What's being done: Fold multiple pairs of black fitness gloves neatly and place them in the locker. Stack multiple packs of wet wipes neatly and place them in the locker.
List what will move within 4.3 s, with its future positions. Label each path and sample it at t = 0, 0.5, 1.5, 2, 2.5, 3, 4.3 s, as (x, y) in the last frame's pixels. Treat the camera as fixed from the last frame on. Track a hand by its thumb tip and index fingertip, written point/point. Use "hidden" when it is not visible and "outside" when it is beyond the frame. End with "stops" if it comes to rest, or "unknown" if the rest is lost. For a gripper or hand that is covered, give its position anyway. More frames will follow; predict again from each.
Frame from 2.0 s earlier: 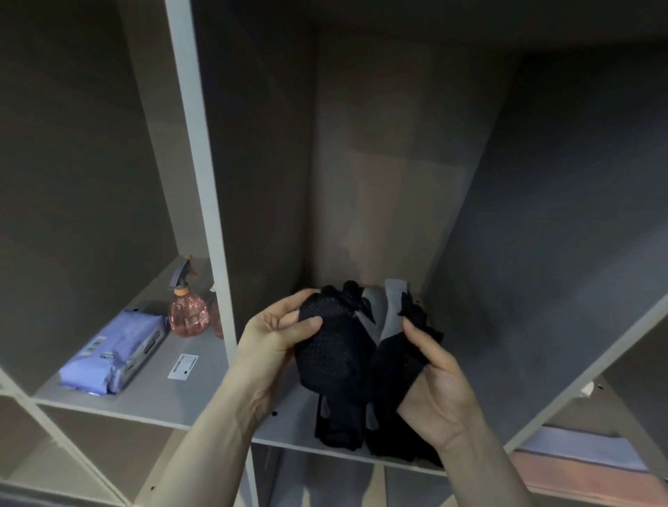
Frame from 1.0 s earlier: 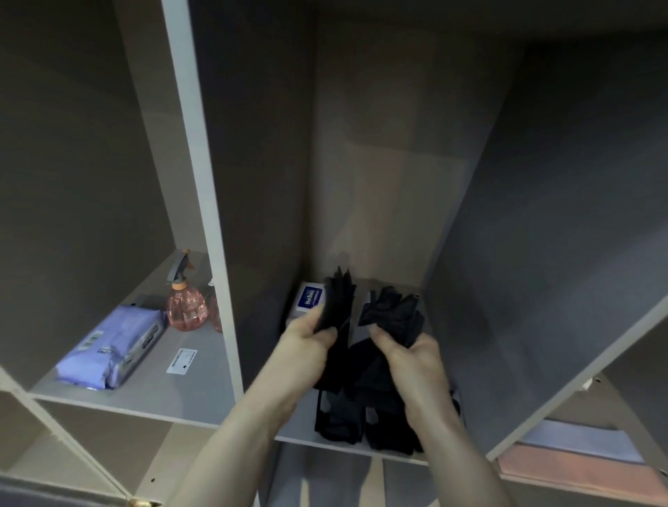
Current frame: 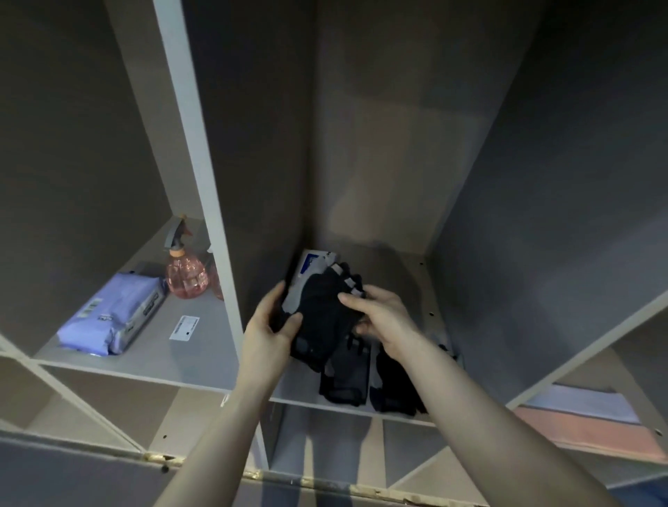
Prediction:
pair of black fitness gloves: (324, 312) (301, 350) (297, 357) stops
left hand: (300, 314)/(290, 280) (286, 361)/(282, 344) (327, 399)/(327, 370) (342, 411)/(338, 395) (328, 402)/(339, 386) (329, 405)/(339, 380) (311, 325)/(305, 295)
right hand: (337, 298)/(341, 291) (333, 350)/(328, 327) (343, 420)/(352, 369) (391, 406)/(402, 378) (396, 402)/(402, 375) (390, 402)/(397, 372) (340, 312)/(350, 298)

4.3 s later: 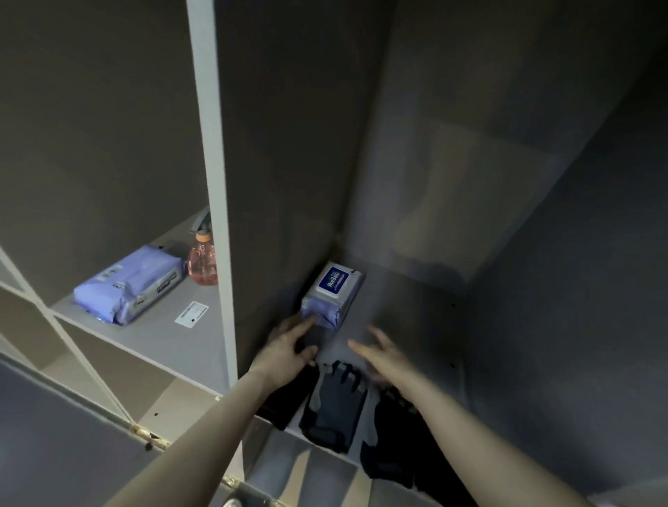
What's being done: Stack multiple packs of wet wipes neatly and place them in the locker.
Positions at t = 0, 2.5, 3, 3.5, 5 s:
purple wet wipes pack: (332, 294) outside outside outside outside
left hand: (314, 345)/(316, 311) outside outside outside outside

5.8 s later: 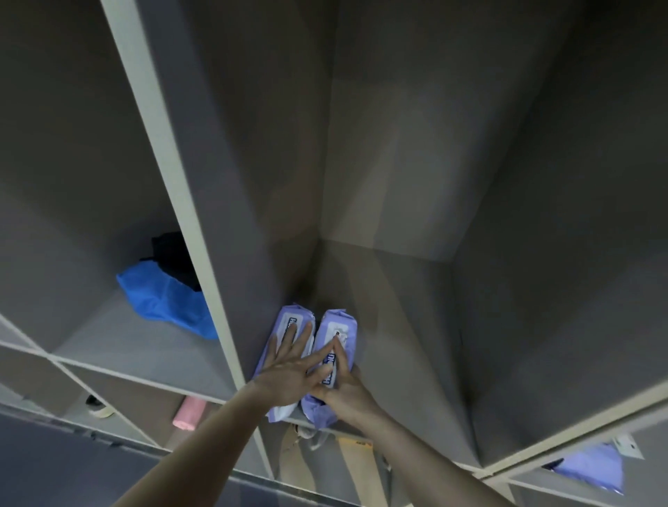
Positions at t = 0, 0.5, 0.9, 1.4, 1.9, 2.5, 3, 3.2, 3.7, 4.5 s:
purple wet wipes pack: (592, 465) (592, 465) (592, 465) (580, 424) (551, 419) (522, 415) (561, 436) (589, 505) (417, 427) (370, 366)
left hand: (334, 364)/(331, 336) (370, 372)/(369, 341) outside/(571, 469) (634, 460)/(589, 401) (557, 432)/(547, 415) (571, 432)/(537, 376) (607, 483)/(596, 422) outside/(637, 496) (447, 484)/(443, 421) (385, 408)/(381, 363)
right hand: (305, 382)/(336, 332) (377, 398)/(384, 359) (542, 466)/(533, 443) (627, 459)/(618, 422) (604, 464)/(598, 425) (575, 436)/(550, 395) (596, 466)/(595, 427) outside/(610, 501) (433, 473)/(443, 428) (401, 421)/(401, 380)

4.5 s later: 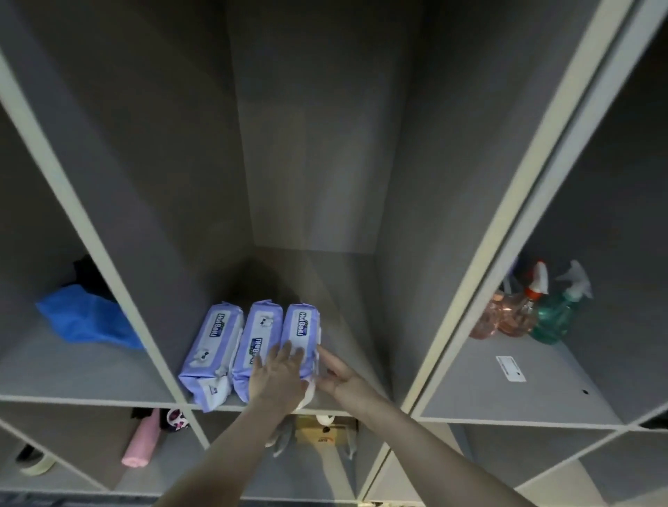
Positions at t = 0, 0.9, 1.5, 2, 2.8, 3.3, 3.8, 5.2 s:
purple wet wipes pack: (300, 347) (300, 355) (297, 365) (292, 375) stops
purple wet wipes pack: (497, 262) (497, 262) (497, 262) (497, 262) (497, 262) (501, 260) (489, 260) (498, 243)
left hand: (306, 375)/(302, 338) (317, 376)/(317, 341) (331, 410)/(319, 352) (556, 415)/(542, 359) (495, 360)/(459, 313) (463, 365)/(445, 327) (460, 355)/(445, 316) (460, 354)/(446, 318)
right hand: (315, 378)/(316, 346) (359, 387)/(364, 343) (379, 397)/(379, 351) (559, 371)/(546, 339) (537, 282)/(524, 247) (501, 266)/(478, 244) (488, 266)/(472, 244) (504, 253)/(490, 226)

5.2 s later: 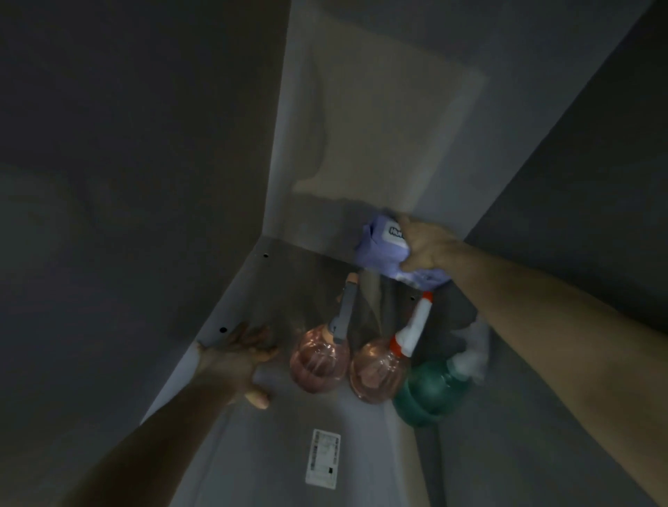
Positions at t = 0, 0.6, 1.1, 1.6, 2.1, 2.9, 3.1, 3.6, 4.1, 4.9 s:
purple wet wipes pack: (399, 253) (379, 243) hidden hidden outside outside outside outside hidden hidden
left hand: (265, 407)/(282, 343) (360, 350)/(323, 257) unknown
right hand: (401, 269)/(399, 224) (356, 254)/(409, 209) unknown

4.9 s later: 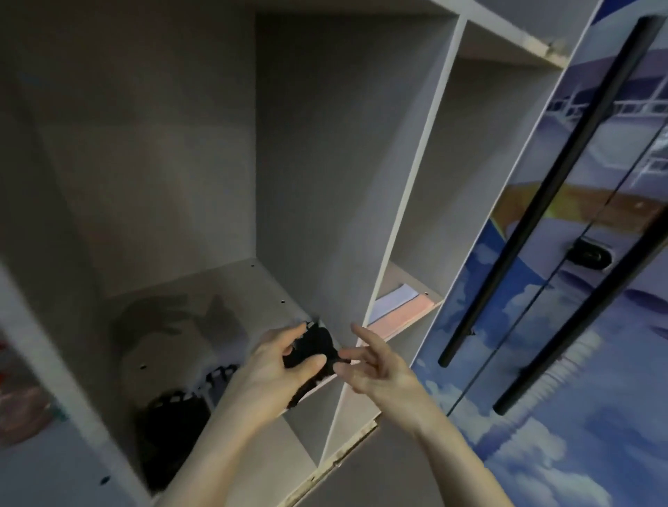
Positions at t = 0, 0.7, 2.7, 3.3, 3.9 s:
purple wet wipes pack: hidden (405, 240) (371, 248) (330, 251) (339, 252)
left hand: (324, 351)/(307, 313) (438, 291)/(418, 276) (375, 242)/(366, 244) (352, 240)/(318, 244) (355, 245)/(320, 231)
right hand: (336, 365)/(349, 324) (443, 287)/(440, 265) (376, 237)/(374, 238) (366, 238)/(349, 235) (332, 264)/(322, 249)

